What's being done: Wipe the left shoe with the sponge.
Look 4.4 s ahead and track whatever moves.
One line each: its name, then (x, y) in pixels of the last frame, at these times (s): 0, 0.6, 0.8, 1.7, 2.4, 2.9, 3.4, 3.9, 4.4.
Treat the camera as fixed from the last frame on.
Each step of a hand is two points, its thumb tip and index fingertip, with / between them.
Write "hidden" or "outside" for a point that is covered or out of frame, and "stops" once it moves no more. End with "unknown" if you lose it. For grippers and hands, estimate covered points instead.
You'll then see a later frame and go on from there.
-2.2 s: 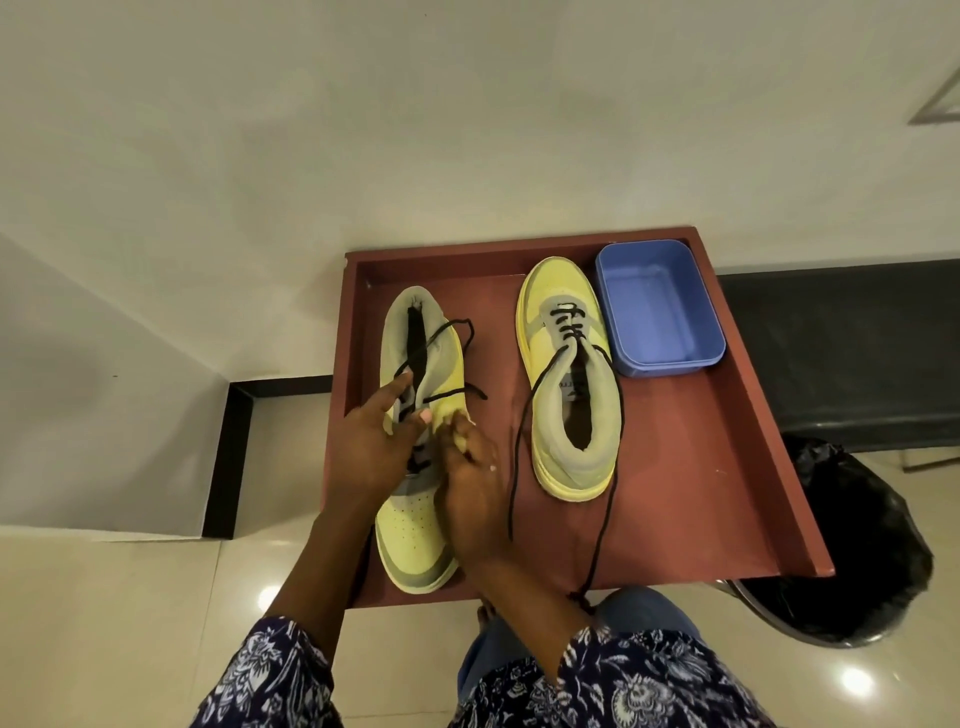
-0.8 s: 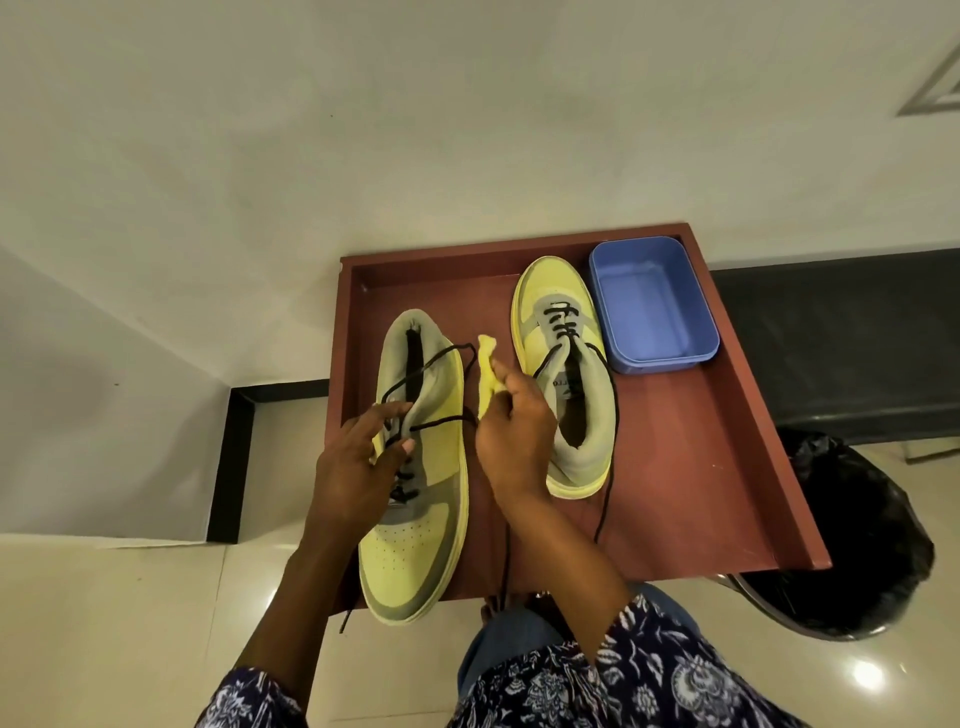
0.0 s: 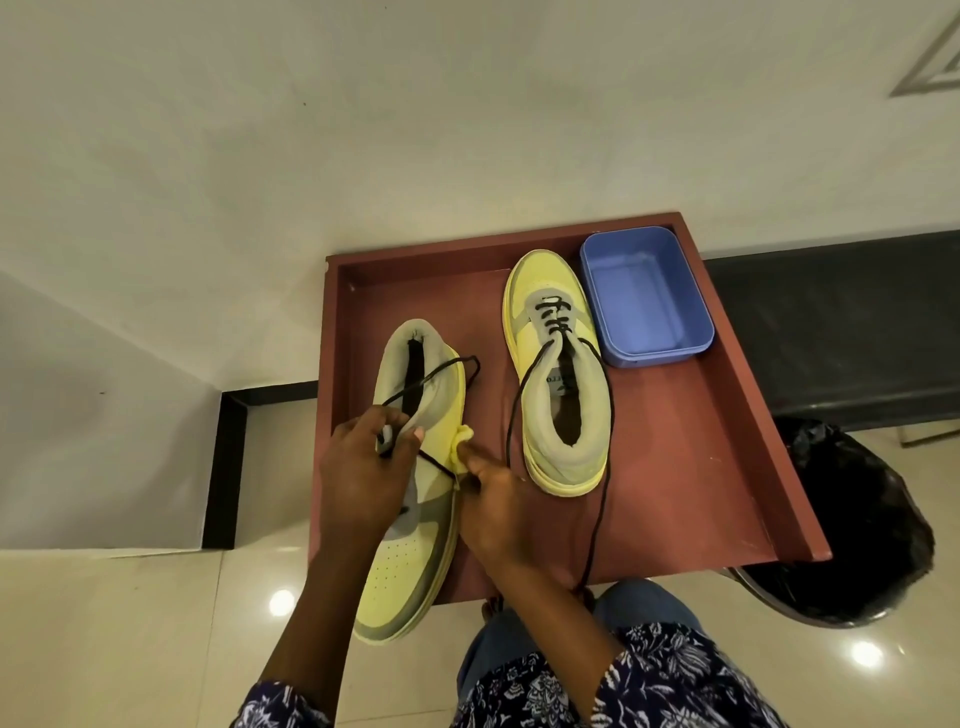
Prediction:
yellow sponge cloth: (461, 447) (460, 372) (460, 402) hidden (435, 345) (417, 404) (439, 385) (450, 363) (456, 423)
left hand: (417, 421)/(405, 417) (409, 424)/(403, 424) (407, 422)/(397, 415) (405, 423)/(403, 419) (399, 420)/(400, 417) stops
right hand: (467, 474)/(451, 441) (468, 392)/(454, 356) (467, 433)/(456, 399) (448, 395)/(440, 359) (454, 358)/(437, 338) (413, 443)/(415, 404) (442, 407)/(437, 374) (458, 390)/(444, 385) (465, 448)/(454, 418)

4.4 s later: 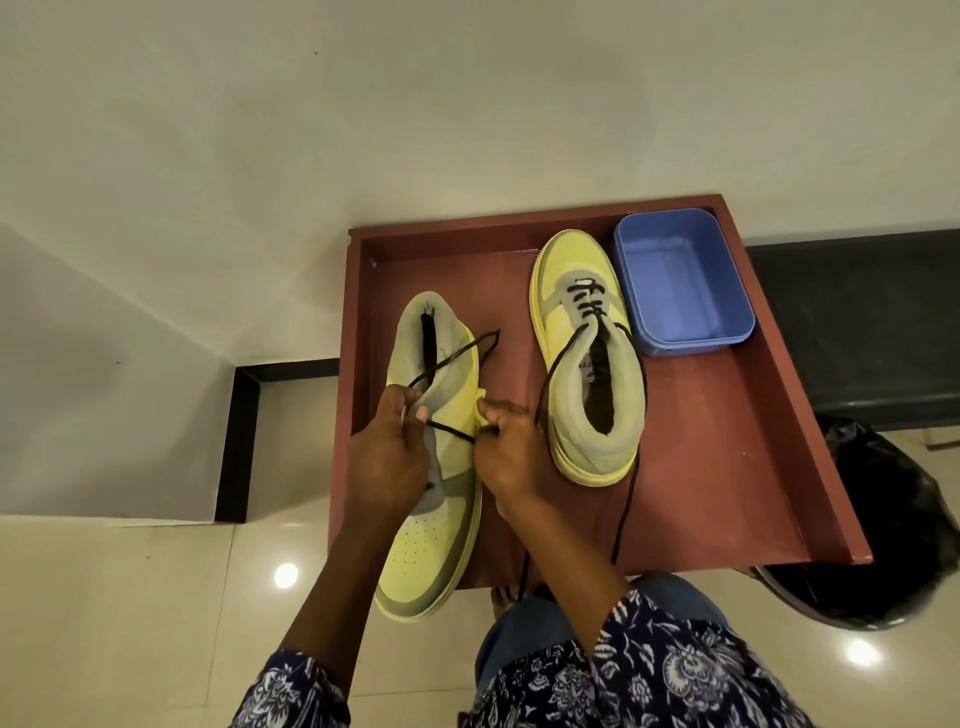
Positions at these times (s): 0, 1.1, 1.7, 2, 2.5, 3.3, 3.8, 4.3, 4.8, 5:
yellow and grey sneaker: (434, 456) (437, 458) (436, 457) (437, 457) (438, 457) (432, 452) (426, 363) (461, 359) (463, 389) (462, 388)
yellow sponge cloth: (480, 407) (479, 398) (476, 364) (479, 405) (475, 368) (506, 355) (615, 249) (612, 394) (526, 477) (521, 476)
left hand: (420, 401)/(418, 395) (418, 400)/(417, 398) (419, 399)/(420, 400) (420, 399)/(420, 398) (426, 396)/(419, 394) (422, 382)/(417, 383) (416, 311)/(385, 303) (431, 288)/(450, 279) (378, 396)/(404, 383) (405, 398)/(441, 370)
right hand: (489, 433)/(478, 401) (486, 415)/(471, 393) (481, 399)/(464, 386) (488, 430)/(477, 396) (479, 395)/(469, 361) (529, 368)/(509, 319) (632, 287)/(623, 219) (609, 426)/(609, 367) (526, 492)/(527, 442) (520, 493)/(527, 442)

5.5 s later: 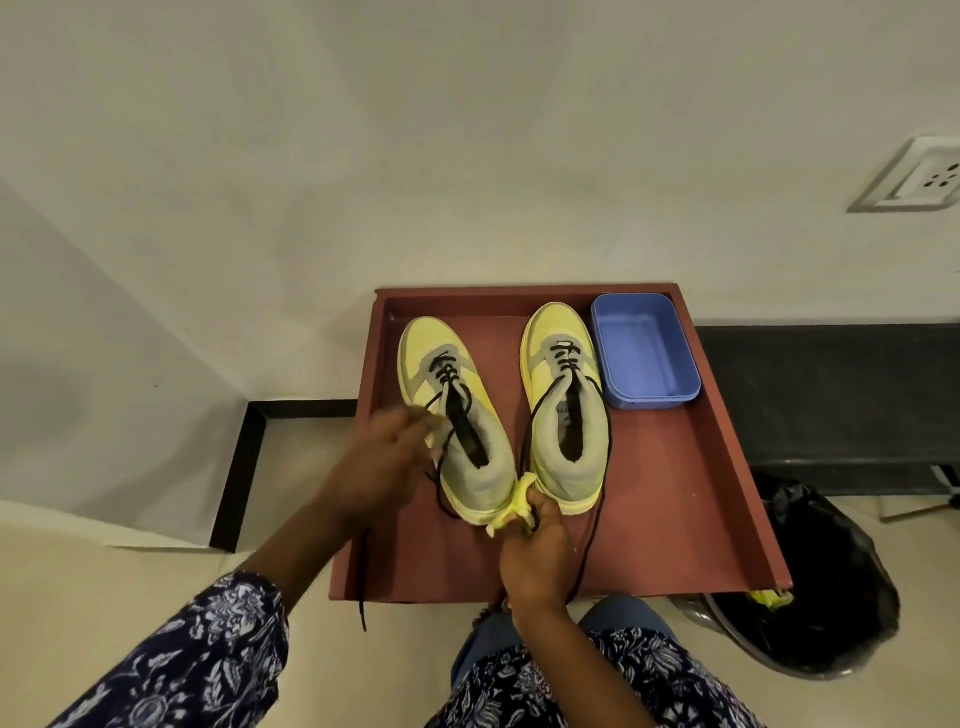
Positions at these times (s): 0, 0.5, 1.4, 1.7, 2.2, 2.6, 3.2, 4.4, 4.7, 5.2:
yellow sponge cloth: (514, 506) (501, 505) (503, 496) (512, 490) (487, 498) (518, 489) (505, 502) (479, 413) (490, 482) (486, 462)
left hand: (444, 463)/(450, 428) (481, 483)/(479, 467) (485, 462)/(482, 450) (486, 465)/(482, 454) (490, 468)/(478, 461) (486, 466)/(483, 457) (483, 467)/(482, 459) (453, 480)/(460, 457) (472, 479)/(464, 453) (452, 489)/(456, 470)
right hand: (511, 518)/(523, 483) (499, 514)/(507, 499) (483, 499)/(493, 497) (505, 493)/(513, 478) (484, 502)/(491, 494) (511, 501)/(519, 493) (491, 504)/(497, 497) (493, 441)/(480, 414) (489, 501)/(481, 489) (480, 483)/(472, 453)

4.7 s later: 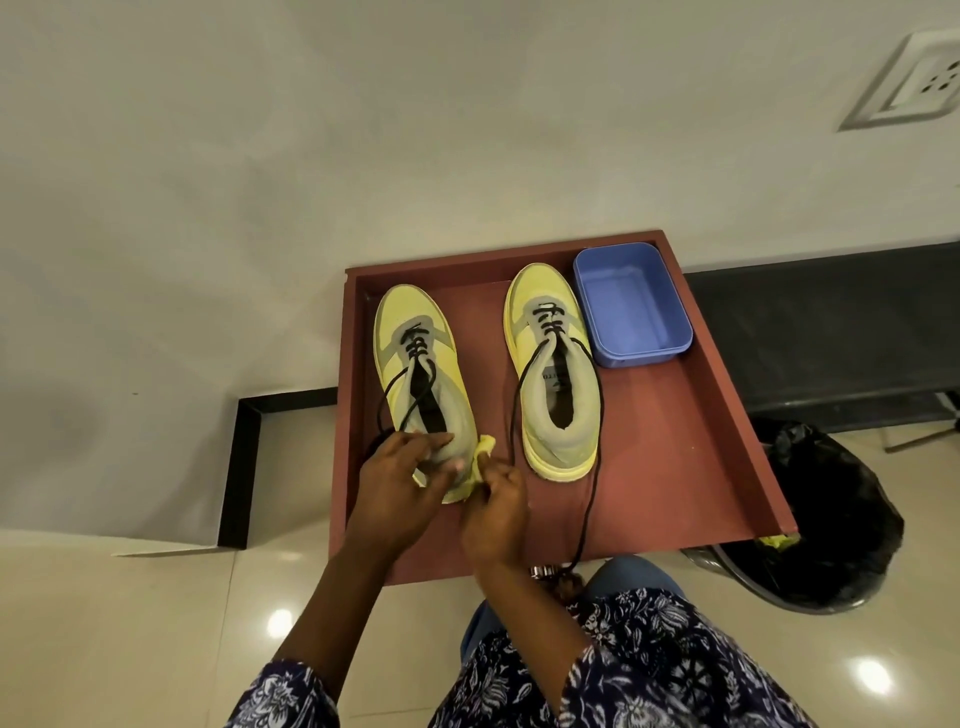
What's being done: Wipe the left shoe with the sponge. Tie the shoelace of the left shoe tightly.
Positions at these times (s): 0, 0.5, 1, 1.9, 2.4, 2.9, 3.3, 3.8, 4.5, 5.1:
yellow and grey sneaker: (425, 390) (431, 394) (430, 405) (445, 415) (450, 424) stops
yellow sponge cloth: (482, 456) (476, 437) (473, 406) (479, 378) (537, 315) (647, 289) (652, 312) (644, 312) (631, 330) (631, 330)
black shoelace: (417, 351) (417, 351) (417, 351) (417, 351) (417, 351) (417, 351) (417, 351) (417, 351) (417, 351) (431, 404)
left hand: (459, 456)/(449, 430) (441, 469)/(444, 448) (443, 484)/(449, 464) (473, 446)/(478, 437) (526, 333)/(538, 316) (633, 310)/(641, 299) (640, 335)/(664, 330) (646, 339)/(670, 331) (537, 307)/(539, 280) (406, 409)/(409, 418)
right hand: (483, 475)/(474, 464) (472, 459)/(462, 429) (476, 431)/(468, 400) (489, 395)/(479, 370) (545, 314)/(535, 303) (659, 293)/(640, 297) (657, 322)/(634, 327) (659, 321)/(641, 334) (554, 303)/(537, 312) (447, 421)/(442, 408)

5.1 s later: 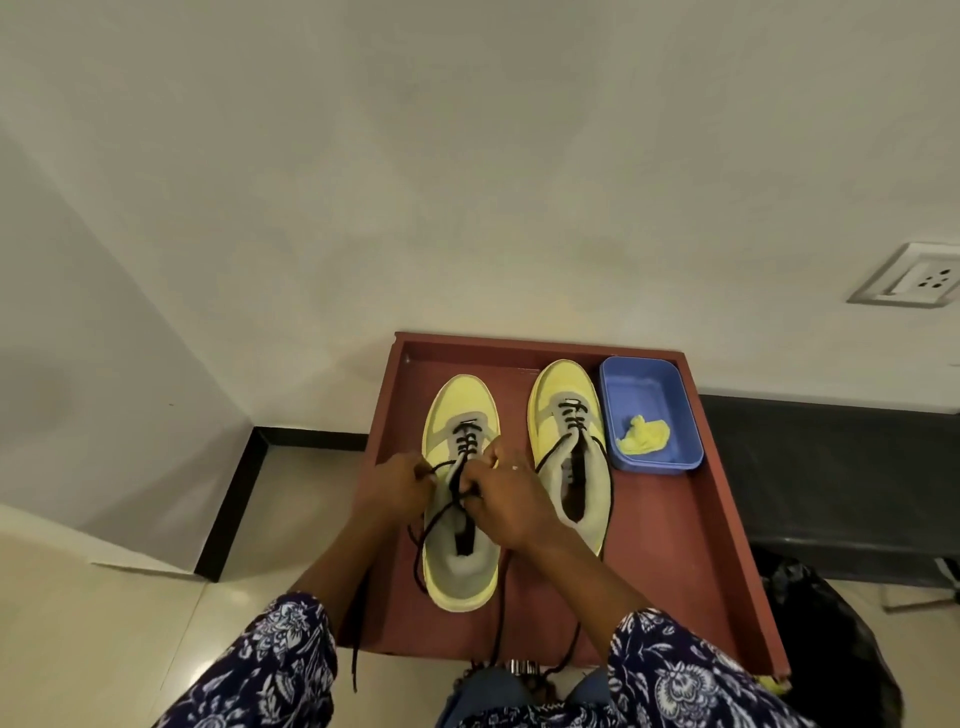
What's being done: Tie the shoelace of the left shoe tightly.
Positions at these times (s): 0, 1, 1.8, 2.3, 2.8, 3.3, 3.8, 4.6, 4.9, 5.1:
black shoelace: (454, 473) (463, 455) (467, 453) (457, 434) (458, 382) (459, 368) (470, 354) (479, 361) (473, 368) (486, 497)
left hand: (430, 473)/(431, 482) (445, 405)/(437, 436) (455, 380)/(441, 412) (438, 215)/(422, 272) outside/(383, 12) outside outside outside outside outside
right hand: (468, 492)/(464, 479) (475, 377)/(473, 431) (467, 353)/(468, 415) (478, 210)/(462, 273) outside/(485, 40) outside outside outside outside outside/(560, 7)

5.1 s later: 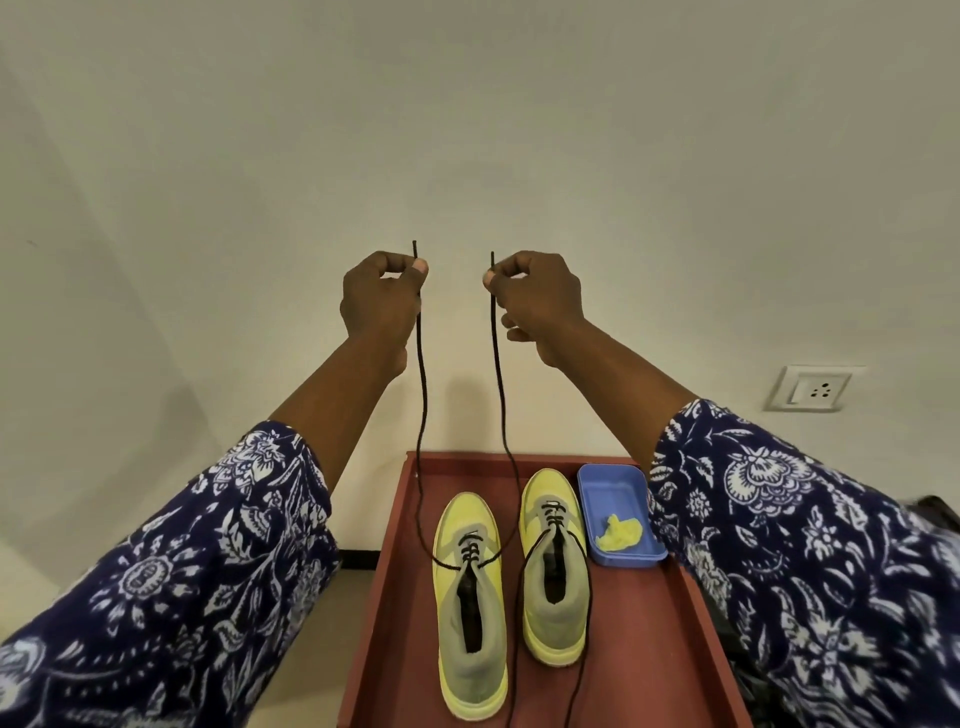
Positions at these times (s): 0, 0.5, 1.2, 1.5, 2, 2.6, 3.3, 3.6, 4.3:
black shoelace: (466, 558) (468, 556) (469, 561) (469, 553) (468, 538) (467, 538) (469, 551) stops
left hand: (421, 261)/(421, 268) (389, 477)/(392, 477) (450, 568)/(449, 577) (459, 546)/(459, 545) (481, 549)/(481, 558) (472, 540)/(471, 561) (468, 549)/(471, 547) (466, 556)/(470, 547) (453, 554)/(465, 544)
right hand: (491, 273)/(490, 280) (508, 452)/(505, 453) (491, 547)/(490, 566) (477, 535)/(475, 548) (465, 536)/(464, 540) (481, 546)/(472, 538) (475, 563)/(469, 560) (475, 567)/(474, 563) (484, 544)/(467, 540)

